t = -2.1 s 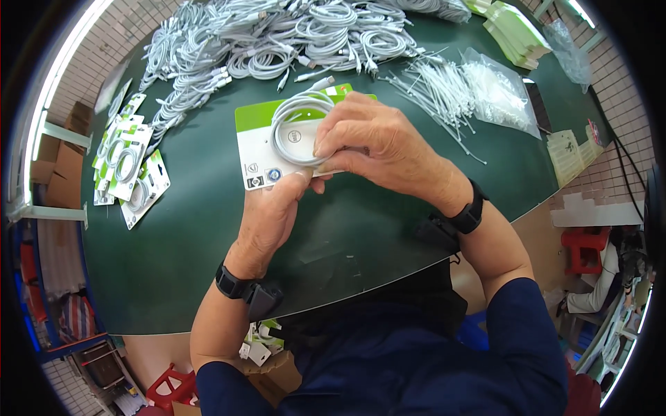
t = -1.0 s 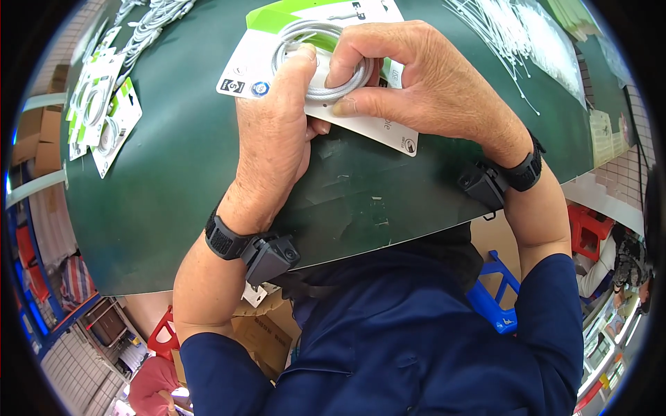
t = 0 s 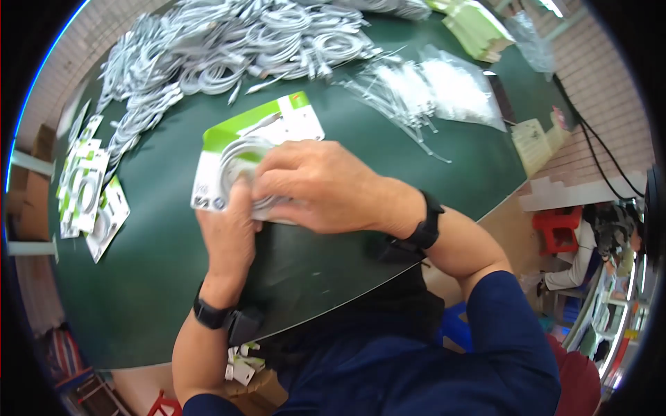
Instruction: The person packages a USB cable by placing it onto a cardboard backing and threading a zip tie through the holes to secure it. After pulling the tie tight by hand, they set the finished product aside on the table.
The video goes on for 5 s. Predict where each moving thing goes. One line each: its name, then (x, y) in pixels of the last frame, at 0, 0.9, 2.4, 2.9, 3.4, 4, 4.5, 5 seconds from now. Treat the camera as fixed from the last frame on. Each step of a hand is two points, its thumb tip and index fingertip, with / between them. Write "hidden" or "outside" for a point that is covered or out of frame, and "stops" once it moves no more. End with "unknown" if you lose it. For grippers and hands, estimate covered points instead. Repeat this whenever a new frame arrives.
green and white cardboard backing card: (258, 168) (249, 169) (251, 171) (253, 165) (246, 188) (322, 249) (360, 285) (369, 292)
coiled white USB cable: (250, 172) (224, 164) (225, 167) (230, 164) (242, 201) (371, 267) hidden hidden
white zip tie: hidden hidden hidden hidden (344, 92) (344, 124) (342, 174) (350, 195)
left hand: (246, 178)/(246, 162) (220, 167)/(214, 151) (220, 167)/(214, 151) (224, 164)/(219, 150) (227, 206)/(217, 182) (298, 260)/(304, 232) (309, 295)/(335, 272) (310, 301)/(343, 278)
right hand: (278, 200)/(268, 187) (375, 92)/(375, 91) (363, 96)/(364, 88) (372, 83)/(375, 80) (351, 57)/(344, 65) (314, 123)/(312, 122) (333, 193)/(328, 178) (336, 233)/(331, 221)

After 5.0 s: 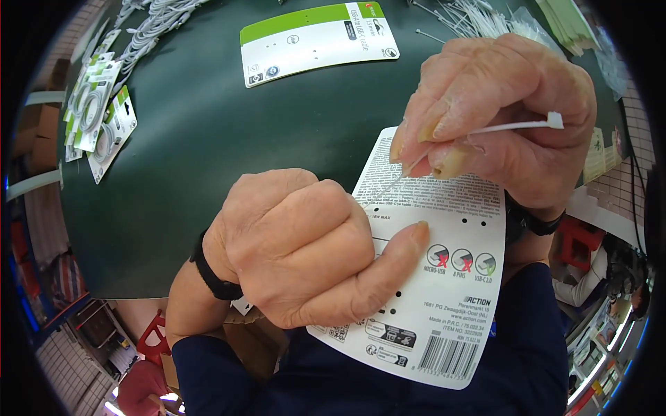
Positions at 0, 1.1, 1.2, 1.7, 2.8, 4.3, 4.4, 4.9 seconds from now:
green and white cardboard backing card: (427, 260) (284, 19) (287, 13) (292, 21) (302, 26) (280, 16) (277, 13) (271, 13)
coiled white USB cable: hidden (248, 17) (252, 12) (282, 24) (290, 28) (275, 17) (275, 16) (265, 18)
white zip tie: (468, 132) (276, 96) (281, 86) (301, 94) hidden (303, 115) (308, 122) (294, 138)
left hand: (346, 251)/(405, 238) (248, 17)/(236, 1) (244, 11)/outside (261, 26)/(250, 14) (286, 32)/(275, 21) (256, 31)/(229, 6) (258, 28)/(231, 4) (253, 26)/(225, 2)
right hand: (428, 179)/(435, 160) (408, 52)/(434, 4) (351, 103)/(353, 62) (318, 141)/(312, 137) (322, 96)/(324, 86) (301, 93)/(300, 85) (302, 94)/(304, 88) (296, 119)/(296, 108)

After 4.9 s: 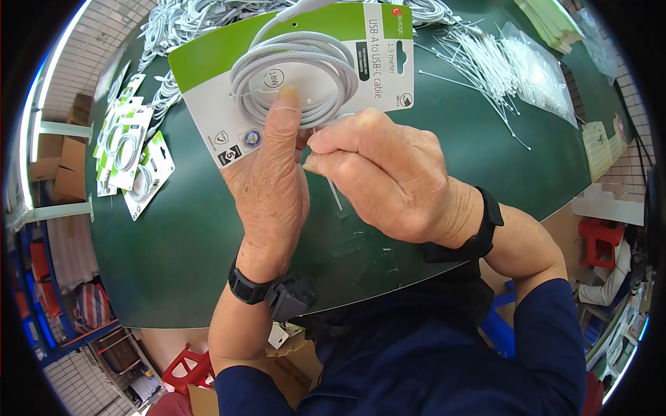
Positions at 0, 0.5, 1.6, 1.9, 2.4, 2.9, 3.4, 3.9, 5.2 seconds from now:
green and white cardboard backing card: (299, 75) (298, 75) (326, 87) (328, 84) (320, 76) (313, 73) (314, 73) (315, 72) hidden
coiled white USB cable: (295, 80) (294, 80) (325, 88) (328, 86) (325, 83) (318, 80) (320, 80) (321, 81) hidden
white zip tie: (330, 185) (315, 161) (337, 84) (336, 82) (338, 134) (343, 136) (347, 134) hidden hidden
left hand: (287, 90)/(256, 63) (289, 90)/(267, 66) (319, 99)/(305, 77) (322, 98)/(315, 79) (313, 95)/(305, 74) (306, 92)/(296, 70) (310, 92)/(301, 71) (312, 93)/(302, 71) (264, 110)/(283, 104)
right hand: (329, 168)/(330, 160) (322, 185)/(326, 180) (342, 102)/(349, 95) (346, 101)/(335, 91) (361, 129)/(336, 127) (362, 127)/(346, 125) (362, 119)/(349, 117) unknown

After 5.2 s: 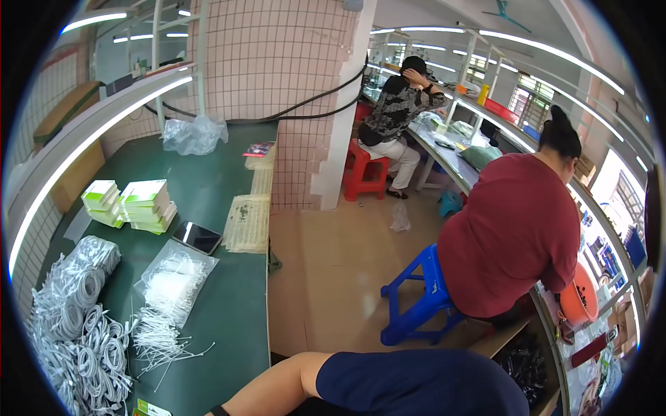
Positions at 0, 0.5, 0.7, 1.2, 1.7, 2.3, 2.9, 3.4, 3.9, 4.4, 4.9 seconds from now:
right hand: outside outside outside (144, 389)/(147, 389) outside outside outside outside outside outside outside

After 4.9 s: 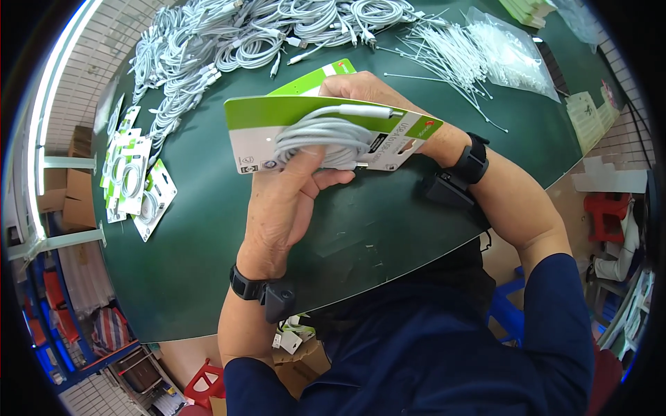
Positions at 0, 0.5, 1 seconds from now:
left hand: (321, 141)/(309, 110) (320, 160)/(317, 127) (316, 142)/(322, 121)
right hand: (337, 151)/(317, 111) (320, 104)/(329, 103) (326, 91)/(334, 98)

